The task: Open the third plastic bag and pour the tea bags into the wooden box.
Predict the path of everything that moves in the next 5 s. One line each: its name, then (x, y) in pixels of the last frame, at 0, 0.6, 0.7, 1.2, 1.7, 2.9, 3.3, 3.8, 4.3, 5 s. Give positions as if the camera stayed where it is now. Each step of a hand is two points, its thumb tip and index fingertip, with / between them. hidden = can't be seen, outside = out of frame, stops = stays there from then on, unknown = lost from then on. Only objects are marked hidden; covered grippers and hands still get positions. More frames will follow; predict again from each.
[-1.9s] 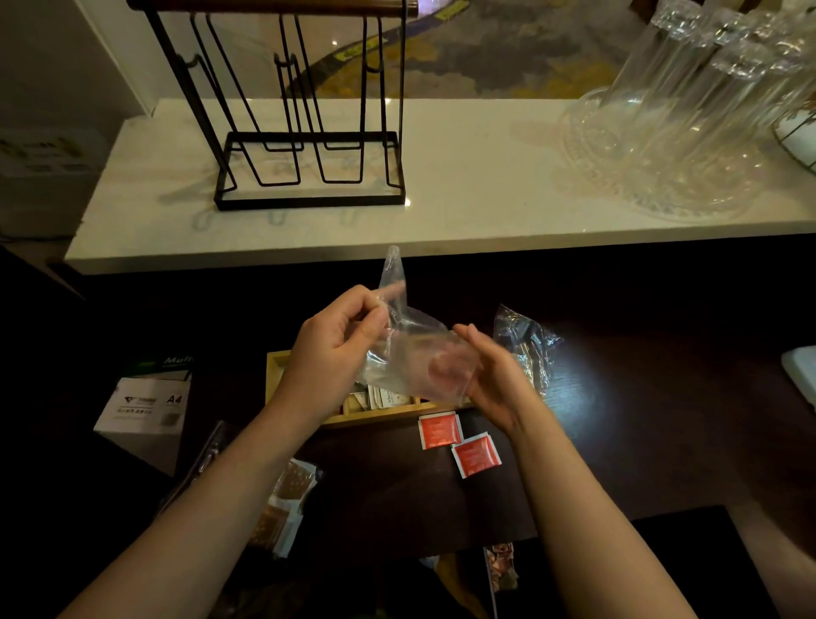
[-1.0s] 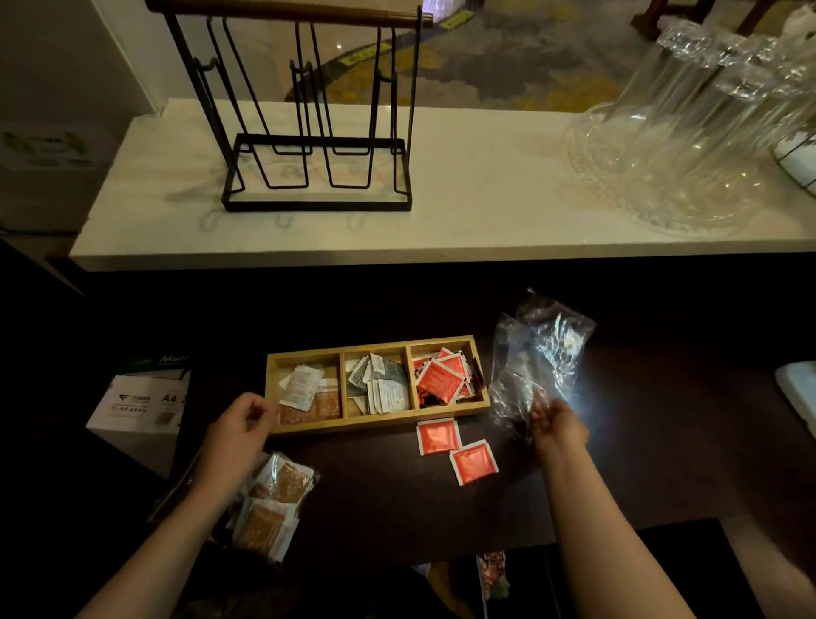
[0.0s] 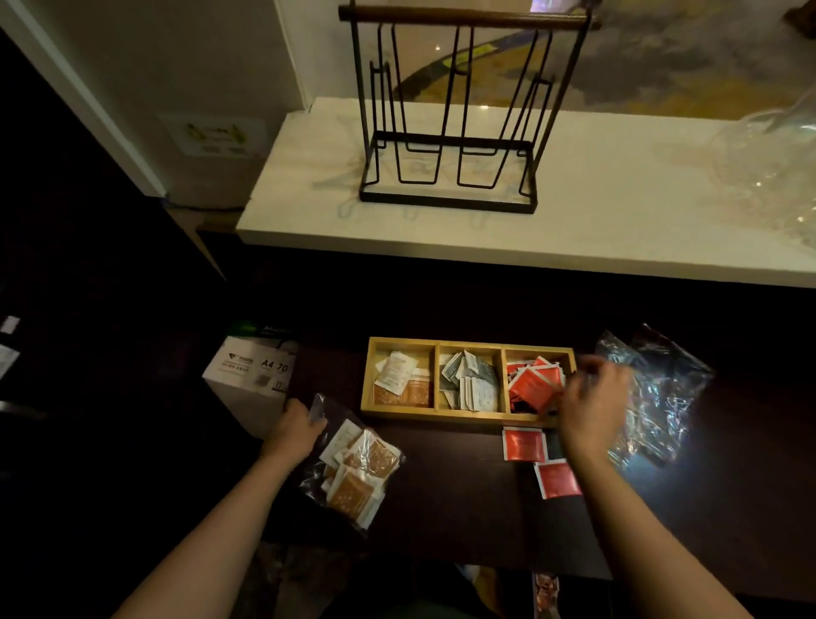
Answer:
clear plastic zip bag: (352, 466) (367, 458) (377, 457) (389, 467) (401, 463) (403, 462) (408, 463) (415, 465) (415, 463) (411, 450)
bunch of brown and white tea bags: (358, 473) (378, 473) (386, 469) (390, 478) (403, 473) (408, 473) (412, 472) (420, 470) (417, 469) (413, 466)
left hand: (323, 417)/(305, 421) (373, 415)/(373, 412) (380, 411)/(385, 410) (402, 400)/(403, 416) (406, 402)/(412, 409) (394, 398)/(398, 411) (406, 395)/(404, 413) (394, 391)/(404, 410) (398, 398)/(410, 413) (386, 398)/(398, 417)
right hand: (580, 373)/(585, 364) (375, 411)/(369, 405) (381, 408)/(378, 401) (381, 427)/(393, 383) (401, 414)/(398, 411) (400, 416)/(398, 413) (399, 412)/(399, 417) (402, 409)/(399, 412) (401, 390)/(404, 406) (415, 396)/(407, 408)

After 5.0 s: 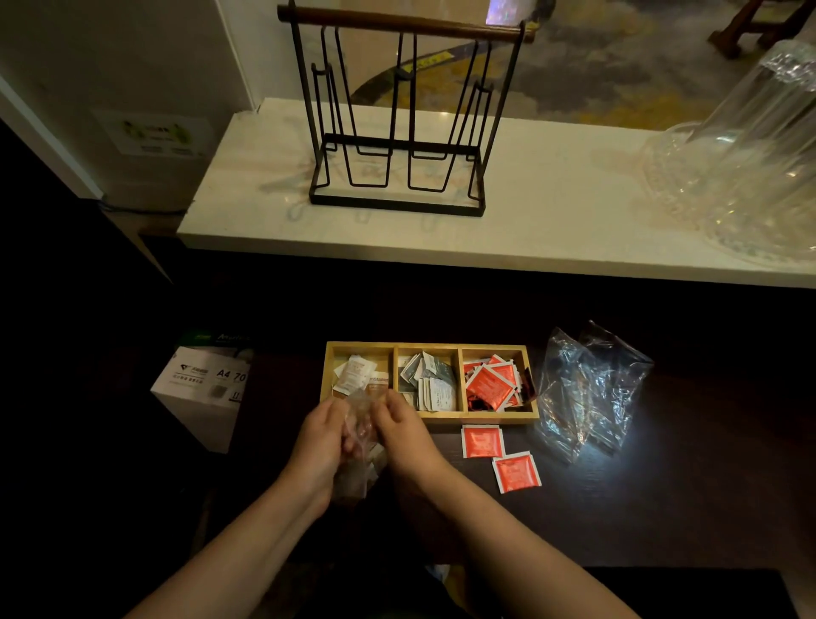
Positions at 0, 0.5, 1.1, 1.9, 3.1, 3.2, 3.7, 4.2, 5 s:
clear plastic zip bag: (357, 453) (357, 464) (359, 460) (348, 454) (363, 455) (366, 454) (362, 414) (320, 373) (313, 335)
bunch of brown and white tea bags: (358, 470) (359, 476) (363, 476) (357, 465) (360, 462) (362, 460) (363, 420) (292, 378) (349, 372)
left hand: (342, 403)/(353, 421) (361, 404)/(352, 418) (340, 413)/(342, 405) (295, 418)/(313, 395) (305, 413)/(310, 419) (316, 447)/(319, 459) (336, 431)/(367, 439) (254, 367)/(272, 379) (241, 289)/(253, 313)
right hand: (371, 399)/(363, 411) (354, 423)/(360, 407) (352, 424)/(359, 417) (388, 419)/(384, 413) (362, 408)/(371, 392) (372, 407)/(373, 371) (345, 365)/(350, 365) (378, 327)/(373, 321) (382, 350)/(382, 328)

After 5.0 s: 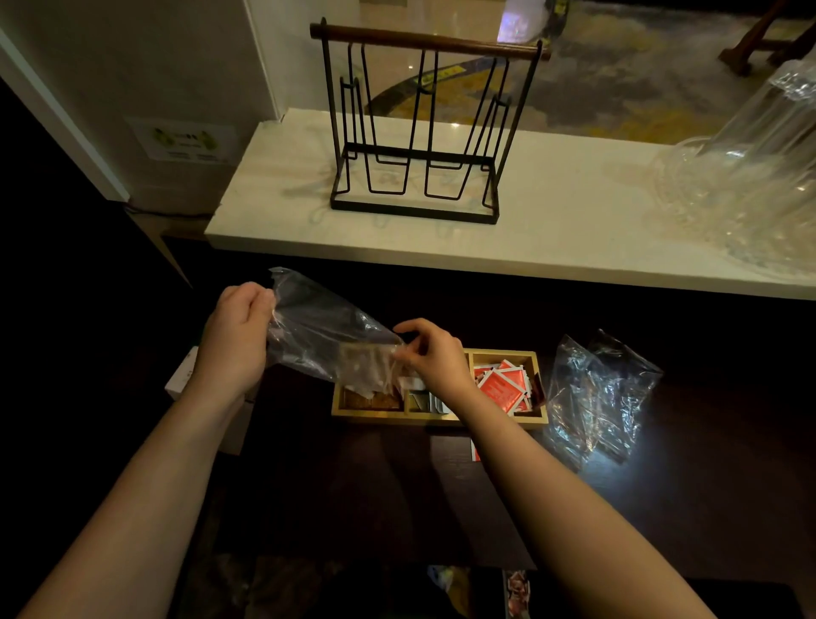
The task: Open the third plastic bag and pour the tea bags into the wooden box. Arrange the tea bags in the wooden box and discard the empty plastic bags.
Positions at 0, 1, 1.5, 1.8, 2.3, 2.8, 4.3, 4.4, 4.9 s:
clear plastic zip bag: (331, 334) (360, 351) (385, 423) (399, 420) (598, 372) (599, 392) (611, 392) stops
left hand: (267, 287)/(276, 311) (279, 324)/(296, 347) (344, 376)/(357, 385) (387, 371)/(390, 375) (383, 378)/(385, 384) (420, 402)/(423, 404) (362, 358)/(360, 365) (357, 369)/(354, 380) (364, 370)/(355, 375)
right hand: (396, 351)/(397, 329) (434, 338)/(427, 325) (432, 392)/(445, 350) (429, 396)/(435, 400) (636, 381)/(625, 388) (638, 413)/(644, 395) (522, 392)/(517, 370) (525, 399)/(519, 376) (548, 411)/(540, 395)

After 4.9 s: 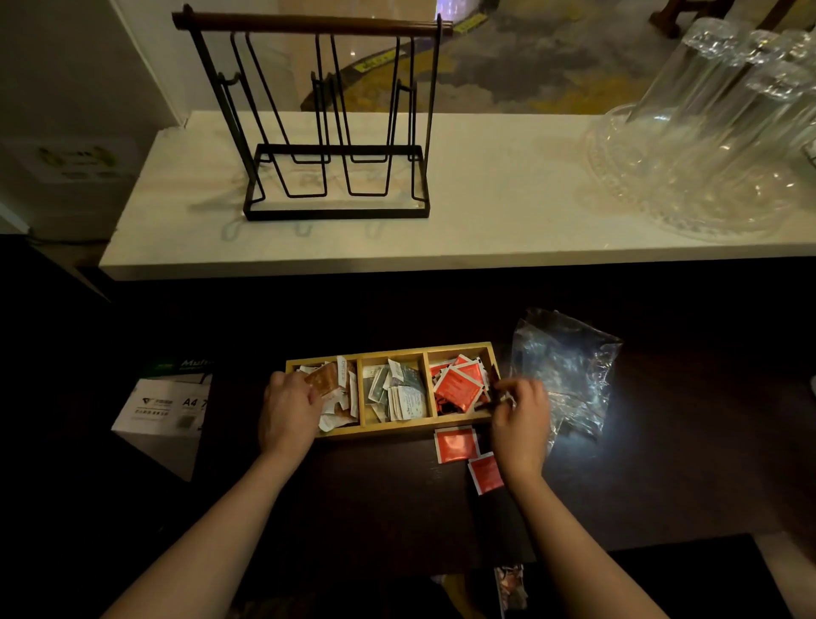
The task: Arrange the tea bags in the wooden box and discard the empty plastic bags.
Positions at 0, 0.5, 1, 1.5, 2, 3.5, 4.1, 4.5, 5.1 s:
clear plastic zip bag: (564, 374) (564, 374) (564, 374) (564, 374) (564, 374) (557, 368) (562, 368) (534, 374) (534, 345)
red tea bag: (456, 444) (456, 444) (442, 451) (439, 459) (444, 418) (450, 376) stops
red tea bag: (486, 473) (483, 472) (474, 460) (447, 476) (447, 423) hidden hidden hidden hidden
left hand: (311, 388)/(303, 394) (386, 421)/(386, 417) (432, 453)/(434, 446) (435, 448)/(441, 444) (435, 406)/(442, 403) (484, 393)/(500, 394) (487, 384)/(503, 384) (480, 395)/(495, 396) (457, 375)/(467, 379)
right hand: (506, 403)/(496, 387) (493, 451)/(483, 427) (467, 448)/(475, 447) (448, 445)/(455, 437) (442, 404)/(448, 388) (554, 392)/(554, 398) (581, 394)/(581, 381) (548, 405)/(558, 392) (535, 381)/(542, 357)

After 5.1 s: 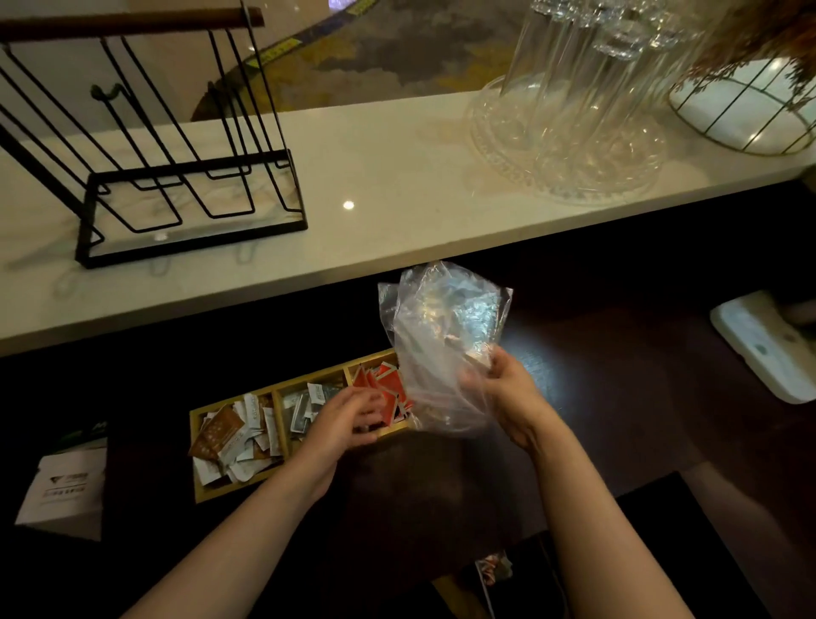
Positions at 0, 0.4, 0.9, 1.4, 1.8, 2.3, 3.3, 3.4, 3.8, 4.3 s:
clear plastic zip bag: (444, 345) (434, 351) (425, 365) (388, 427) (356, 444) (404, 489) (459, 414) (488, 435) (573, 542) (545, 583)
left hand: (372, 391)/(384, 392) (394, 409)/(383, 395) (349, 437)/(358, 441) (301, 406)/(342, 413) (343, 445)/(330, 393) (332, 459)/(344, 480) (388, 454)/(414, 441) (417, 469)/(440, 455) (505, 488)/(529, 473) (525, 500)/(542, 482)
right hand: (453, 380)/(457, 352) (431, 393)/(440, 369) (425, 402)/(430, 385) (417, 458)/(395, 391) (398, 447)/(410, 372) (419, 438)/(424, 437) (470, 447)/(474, 436) (495, 468)/(501, 460) (565, 574)/(566, 574) (554, 612)/(552, 610)

